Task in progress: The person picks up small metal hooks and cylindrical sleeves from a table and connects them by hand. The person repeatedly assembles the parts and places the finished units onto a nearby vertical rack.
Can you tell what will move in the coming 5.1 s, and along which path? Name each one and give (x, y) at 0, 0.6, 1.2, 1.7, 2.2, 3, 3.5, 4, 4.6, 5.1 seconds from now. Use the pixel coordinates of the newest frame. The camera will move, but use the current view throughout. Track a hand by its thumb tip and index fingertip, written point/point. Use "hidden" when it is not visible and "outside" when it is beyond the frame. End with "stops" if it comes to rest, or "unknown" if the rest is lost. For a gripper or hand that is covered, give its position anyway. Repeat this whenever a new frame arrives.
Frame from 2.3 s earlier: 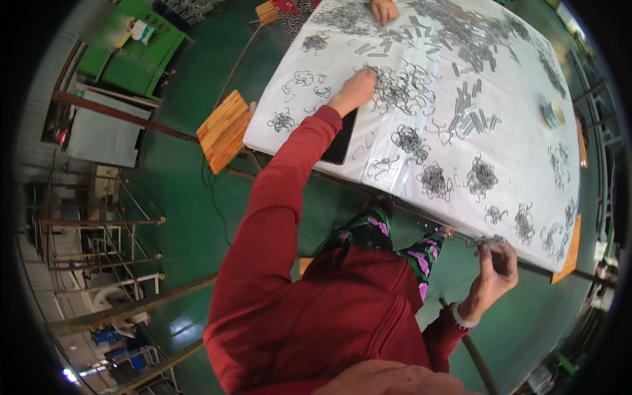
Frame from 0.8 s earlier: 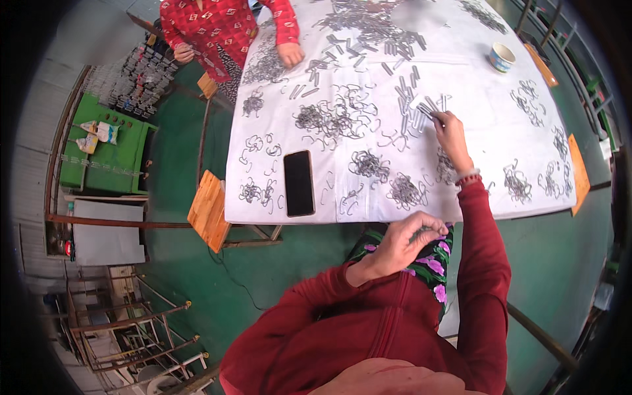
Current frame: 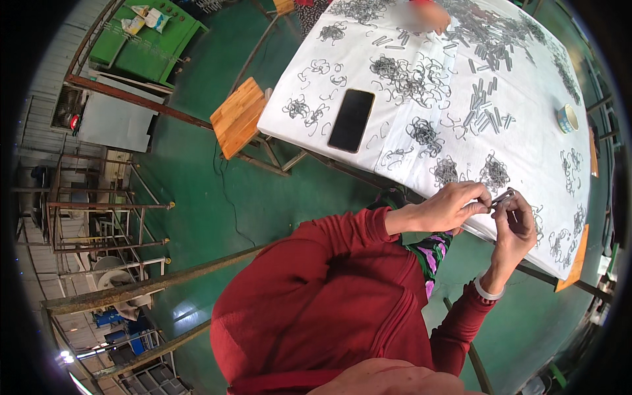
chain of metal hooks and sleeves: (494, 202) (476, 217) (472, 217) (479, 238) (490, 252) (499, 381) outside outside outside hidden
left hand: (481, 212)/(482, 205) (412, 105)/(408, 101) (454, 138)/(456, 137) (497, 231)/(498, 227) (505, 240)/(506, 234) (553, 373)/(562, 358) (495, 281)/(495, 277) (484, 238)/(485, 239) stops
right hand: (501, 207)/(512, 191) (492, 220)/(505, 210) (486, 217)/(496, 206) (488, 240)/(507, 223) (497, 252)/(516, 240) (544, 364)/(553, 362) unknown

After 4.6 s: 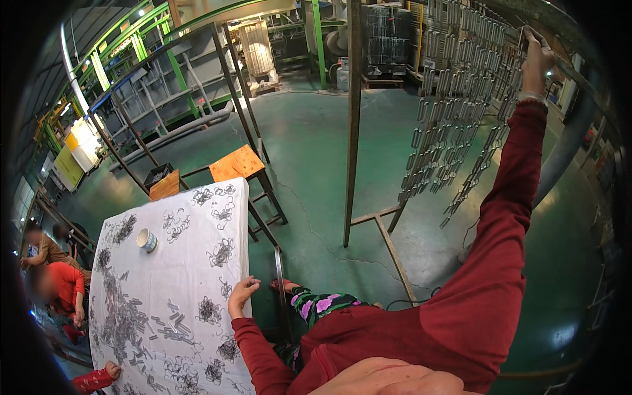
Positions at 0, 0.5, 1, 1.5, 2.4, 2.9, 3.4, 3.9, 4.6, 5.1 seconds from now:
chain of metal hooks and sleeves: hidden hidden hidden hidden hidden (192, 333) (205, 350) (218, 349) (210, 343) (212, 328)
left hand: (258, 286)/(259, 283) (258, 286)/(260, 283) (284, 298)/(283, 295) outside (173, 376)/(170, 376) (181, 363)/(183, 359) (201, 353)/(200, 350) (221, 354)/(217, 351) (214, 344)/(211, 344) (222, 339)/(215, 339)

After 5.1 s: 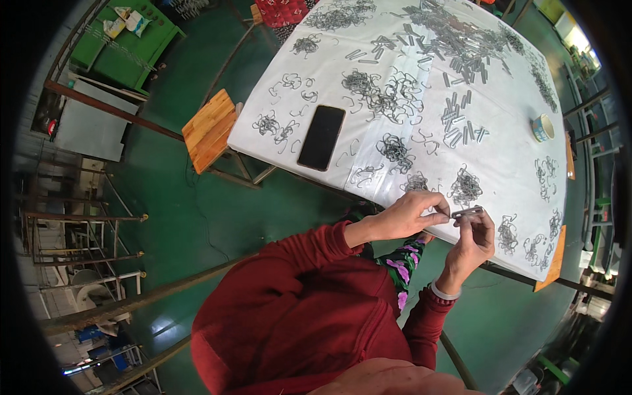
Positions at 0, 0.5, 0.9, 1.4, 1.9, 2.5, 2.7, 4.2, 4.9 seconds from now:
chain of metal hooks and sleeves: (461, 213) (468, 243) (458, 247) (450, 251) (453, 259) (457, 255) (457, 258) (454, 268) (459, 267)
left hand: (444, 220)/(447, 207) (382, 86)/(379, 88) (413, 102)/(409, 101) (450, 241)/(451, 238) (410, 133)/(410, 131) (382, 99)/(381, 91) (381, 83)/(379, 79) (370, 86)/(367, 83) (373, 84)/(372, 81)
right hand: (464, 218)/(478, 209) (469, 247)/(481, 238) (460, 252)/(473, 243) (446, 256)/(461, 246) (453, 264)/(470, 255) (461, 261)/(473, 253) (460, 264)/(473, 258) (456, 274)/(472, 268) (460, 273)/(475, 267)

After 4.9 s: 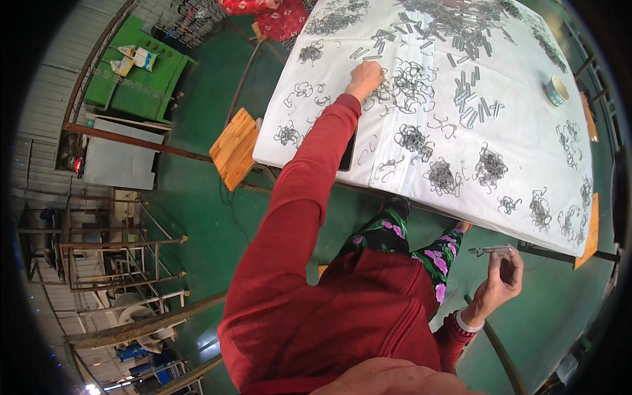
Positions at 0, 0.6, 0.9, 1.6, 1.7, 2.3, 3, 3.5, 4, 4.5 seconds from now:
chain of metal hooks and sleeves: (491, 250) (489, 250) (493, 255) (488, 255) (488, 255) (490, 253) (496, 251) (495, 254) (484, 249) (478, 239)
tangled clump of metal hooks: (366, 79) (366, 79) (366, 79) (366, 79) (366, 79) (369, 84) (390, 67) (400, 82) stops
left hand: (382, 78)/(381, 76) (378, 77)/(380, 73) (385, 67)/(384, 64) (420, 161)/(430, 153) (418, 156)/(424, 148) (375, 85)/(373, 79) (393, 58)/(390, 63) (375, 83)/(369, 81) (431, 137)/(432, 138) (473, 231)/(477, 228)
right hand: (493, 256)/(507, 248) (492, 256)/(507, 247) (493, 259)/(509, 252) (489, 261)/(506, 253) (491, 262)/(507, 254) (494, 259)/(510, 252) (497, 258)/(512, 250) (497, 261)/(512, 252) (483, 253)/(497, 244) (475, 250)/(487, 240)

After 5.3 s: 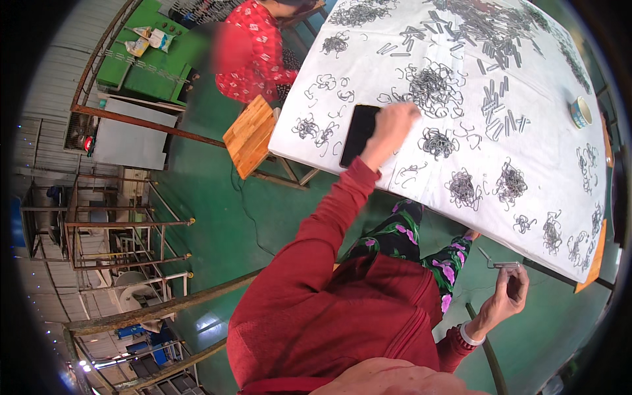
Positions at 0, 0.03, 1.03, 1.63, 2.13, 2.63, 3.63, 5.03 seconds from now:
chain of metal hooks and sleeves: (501, 265) (502, 267) (502, 270) (492, 255) (492, 245) (474, 244) (504, 242) (517, 251)
left hand: (414, 113)/(411, 111) (403, 103)/(401, 102) (389, 91)/(387, 87) (490, 251)/(495, 248) (486, 246)/(489, 243) (470, 246)/(472, 242) (490, 246)/(491, 239) (445, 96)/(444, 84)
right hand: (503, 272)/(516, 265) (504, 272)/(517, 265) (502, 276)/(517, 270) (489, 259)/(511, 246) (512, 234)/(522, 220) (496, 130)/(503, 121) (509, 246)/(525, 231) (521, 254)/(531, 250)

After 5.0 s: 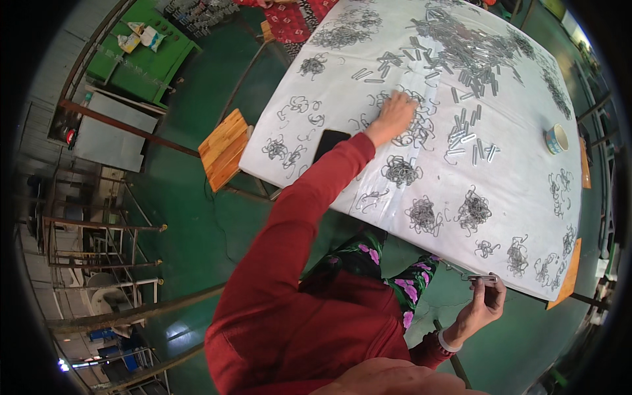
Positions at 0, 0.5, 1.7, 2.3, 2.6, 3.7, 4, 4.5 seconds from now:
chain of metal hooks and sleeves: (475, 277) (466, 276) (453, 288) (461, 284) (461, 275) (447, 272) (448, 274) (439, 265)
left hand: (415, 124)/(415, 112) (407, 113)/(415, 107) (402, 172)/(404, 165) (390, 110)/(390, 110) (404, 149)/(403, 146) (441, 272)/(443, 267) (441, 274)/(442, 268) (435, 269)/(436, 262)
right hand: (480, 280)/(490, 277) (472, 280)/(482, 274) (462, 292)/(473, 287) (464, 291)/(478, 285) (462, 283)/(475, 277) (445, 278)/(456, 270) (445, 278)/(458, 270) (478, 239)/(486, 227)

